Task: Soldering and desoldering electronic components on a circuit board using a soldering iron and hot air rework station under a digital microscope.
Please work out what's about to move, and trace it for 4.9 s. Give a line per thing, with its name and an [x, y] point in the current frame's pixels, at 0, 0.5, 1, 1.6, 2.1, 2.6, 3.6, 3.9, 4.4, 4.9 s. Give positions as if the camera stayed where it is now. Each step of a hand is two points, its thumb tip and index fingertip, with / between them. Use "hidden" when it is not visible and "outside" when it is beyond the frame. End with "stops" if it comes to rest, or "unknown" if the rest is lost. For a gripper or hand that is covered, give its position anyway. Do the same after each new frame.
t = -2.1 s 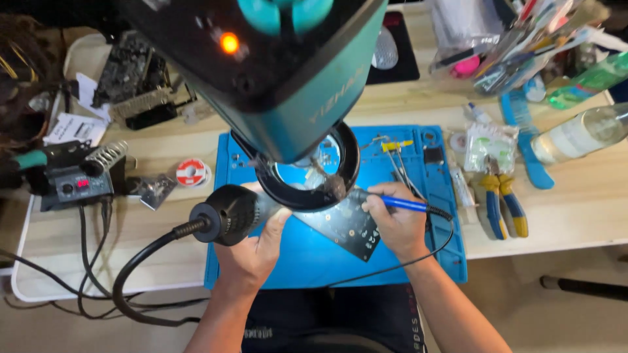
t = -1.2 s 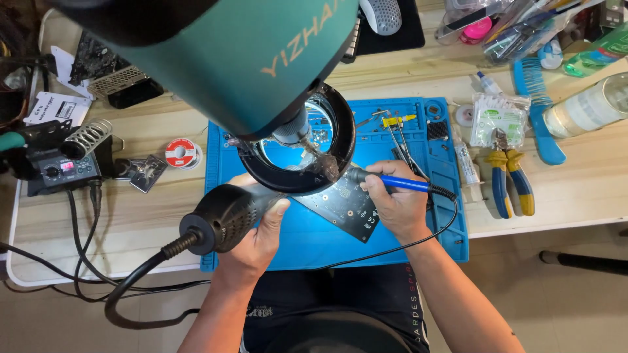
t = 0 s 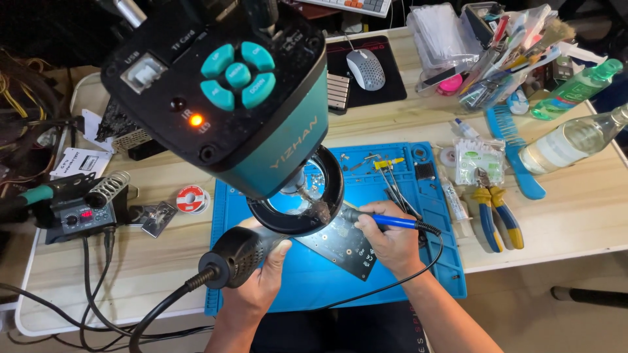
black hot air gun: [249, 246] [245, 245] [246, 246] [245, 245] [240, 245] [241, 245] [242, 243] [235, 239] [190, 241] [234, 244]
left hand: [287, 246]/[276, 223] [283, 243]/[271, 220] [283, 245]/[273, 218] [283, 244]/[271, 219] [281, 242]/[267, 218] [285, 238]/[274, 221] [282, 244]/[267, 219] [278, 239]/[267, 218] [247, 234]/[234, 214] [277, 238]/[267, 219]

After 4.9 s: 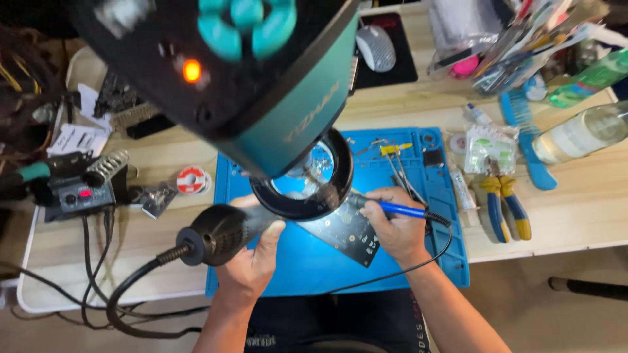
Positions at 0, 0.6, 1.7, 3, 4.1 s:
black hot air gun: [234, 227] [235, 224] [235, 221] [247, 226] [248, 226]

